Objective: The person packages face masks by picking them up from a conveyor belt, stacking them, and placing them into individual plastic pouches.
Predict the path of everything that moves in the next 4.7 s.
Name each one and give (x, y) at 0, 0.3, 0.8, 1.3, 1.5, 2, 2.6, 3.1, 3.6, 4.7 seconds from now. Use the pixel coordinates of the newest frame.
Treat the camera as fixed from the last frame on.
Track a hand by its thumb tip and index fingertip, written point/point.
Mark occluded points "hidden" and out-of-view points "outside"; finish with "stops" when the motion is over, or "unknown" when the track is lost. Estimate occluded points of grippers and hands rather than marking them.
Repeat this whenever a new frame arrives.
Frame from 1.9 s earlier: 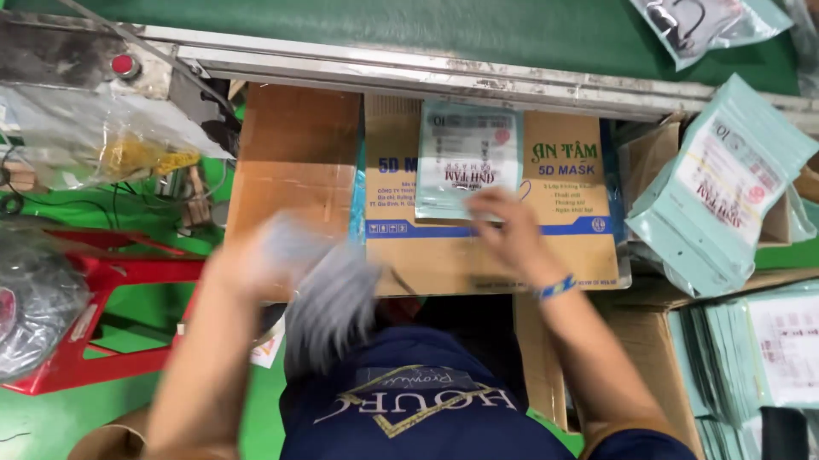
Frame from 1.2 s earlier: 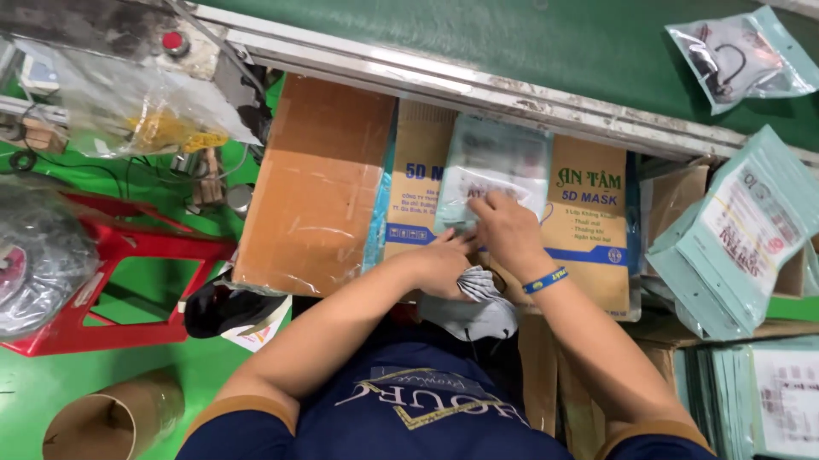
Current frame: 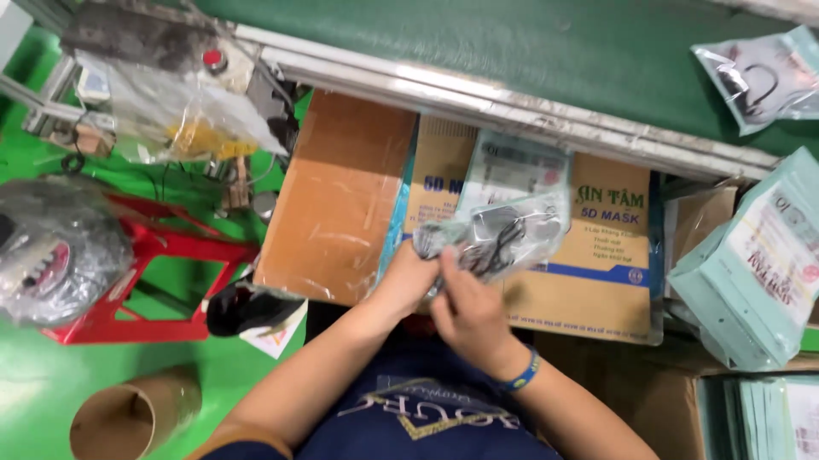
stack of gray face masks: (480, 245) (489, 275) (489, 321) (446, 352) (443, 355) (664, 152) (794, 92) stops
teal and clear plastic pouch: (505, 236) (479, 272) (492, 315) (453, 342) (446, 345) (682, 124) (805, 94) stops
stack of gray face masks: hidden hidden hidden hidden hidden outside outside outside outside (424, 281)
left hand: (457, 248)/(462, 232) (458, 305)/(476, 297) (471, 300)/(471, 276) (420, 325)/(422, 314) (400, 333)/(395, 321) (373, 273)/(382, 276) (405, 240)/(400, 215) (399, 98)/outside outside (416, 290)/(423, 237)
right hand: (447, 284)/(450, 242) (449, 330)/(436, 295) (501, 298)/(493, 284) (511, 326)/(493, 311) (508, 328)/(495, 315) (816, 131)/outside (551, 252)/(580, 230) (551, 254)/(573, 237) (545, 259)/(561, 244) (430, 283)/(435, 241)

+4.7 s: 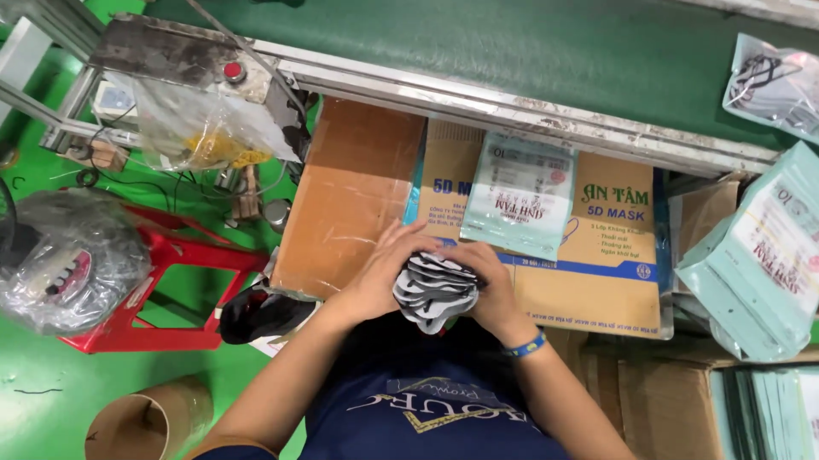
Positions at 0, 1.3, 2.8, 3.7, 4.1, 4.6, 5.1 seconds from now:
stack of gray face masks: (435, 289) (429, 280) (468, 330) (492, 244) (497, 261) (484, 348) (467, 362)
teal and clear plastic pouch: (520, 194) (520, 194) (519, 226) (548, 246) (483, 263) (480, 334) (470, 355)
left hand: (427, 295)/(432, 243) (420, 277)/(433, 246) (473, 324)/(491, 297) (474, 248)/(480, 236) (471, 275)/(484, 268) (463, 323)/(459, 294) (448, 344)/(445, 338)
right hand: (441, 288)/(444, 247) (520, 273)/(511, 251) (490, 254)/(488, 247) (471, 280)/(478, 236) (450, 314)/(456, 269) (503, 322)/(490, 305) (519, 348)/(496, 330)

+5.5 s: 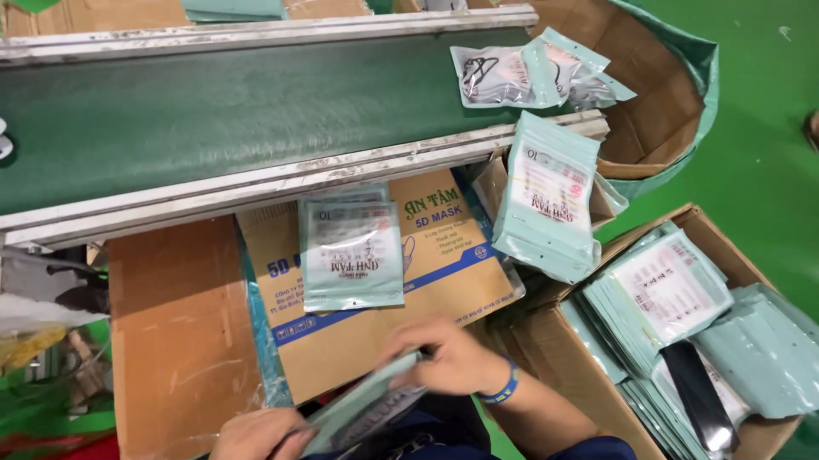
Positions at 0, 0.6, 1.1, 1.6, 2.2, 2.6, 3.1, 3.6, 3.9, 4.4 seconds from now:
stack of gray face masks: (371, 413) (416, 96) (401, 111) stops
teal and clear plastic pouch: (365, 405) (421, 77) (409, 106) stops
stack of gray face masks: (5, 138) (5, 138) (27, 108) (257, 234) (266, 391) (286, 390) (341, 412) (290, 364) (358, 368) (332, 360)
teal and clear plastic pouch: (351, 248) (351, 248) (351, 248) (351, 248) (351, 248) (351, 248) (351, 248) (351, 248) (330, 253) (319, 289)
left hand: (313, 436)/(300, 433) (221, 314)/(206, 292) (108, 126)/(79, 85) (274, 248)/(247, 213) (270, 381)/(256, 350) (294, 382)/(275, 345) outside/(294, 353) (270, 362)/(272, 322) (355, 372)/(351, 309) (312, 364)/(329, 334)
right hand: (399, 376)/(383, 370) (488, 55)/(480, 72) (412, 219)/(409, 197) (297, 272)/(294, 226) (304, 388)/(275, 327) (306, 391)/(287, 357) (346, 387)/(330, 375) (370, 302)/(364, 292) (366, 298)/(360, 287) (355, 286)/(336, 287)

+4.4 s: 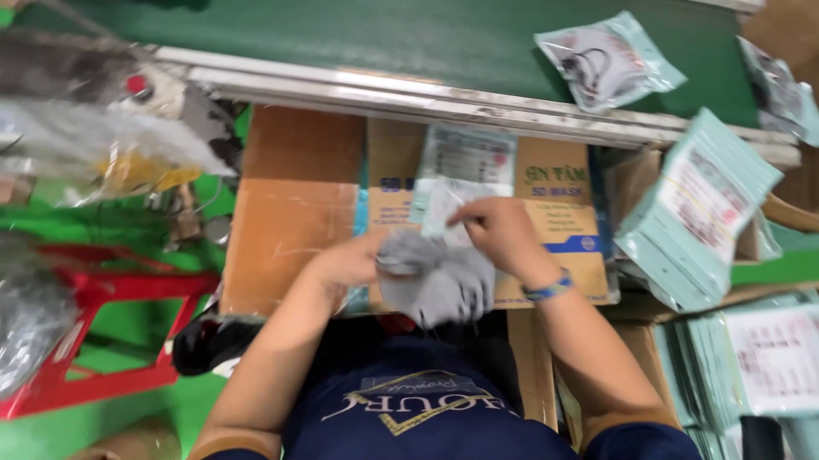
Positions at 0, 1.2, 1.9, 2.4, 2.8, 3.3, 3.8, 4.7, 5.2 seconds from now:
stack of gray face masks: (435, 277) (438, 210) (461, 267) (470, 355) (452, 333) (433, 339) (606, 59) (606, 32) (606, 32)
teal and clear plastic pouch: (458, 207) (469, 191) (448, 268) (470, 348) (455, 324) (431, 332) (619, 38) stops
stack of gray face masks: outside outside outside outside outside outside outside outside (407, 224)
left hand: (405, 277)/(427, 257) (403, 248)/(402, 223) (433, 287)/(455, 266) (445, 336)/(440, 325) (425, 316)/(430, 303) (408, 320)/(403, 314) (356, 96)/(339, 40) (363, 15)/outside (392, 260)/(397, 167)
right hand: (469, 223)/(452, 216) (415, 289)/(426, 244) (422, 333)/(411, 282) (455, 338)/(448, 311) (457, 307)/(452, 294) (474, 314)/(462, 309) (655, 102)/(665, 96) (421, 181)/(447, 121) (423, 247)/(424, 219)

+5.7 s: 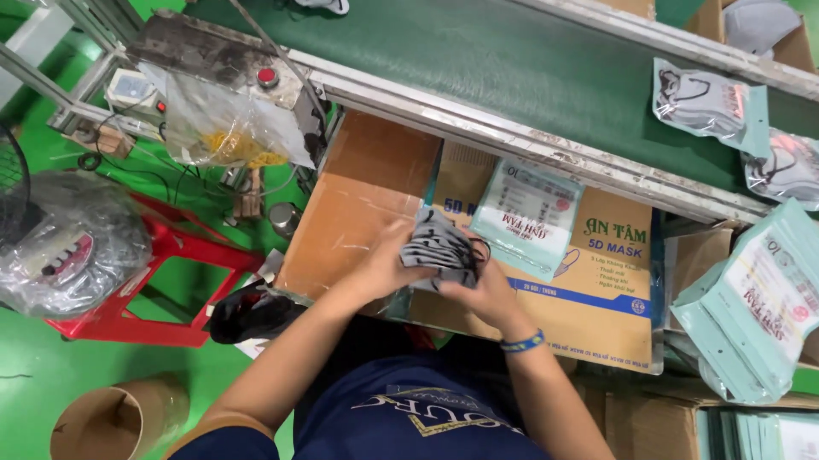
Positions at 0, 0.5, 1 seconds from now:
stack of gray face masks: (443, 249) (440, 289) (437, 285)
left hand: (429, 277)/(425, 227) (428, 305)/(436, 252) (431, 317)/(435, 253)
right hand: (440, 282)/(456, 231) (445, 300)/(450, 262) (446, 303)/(448, 268)

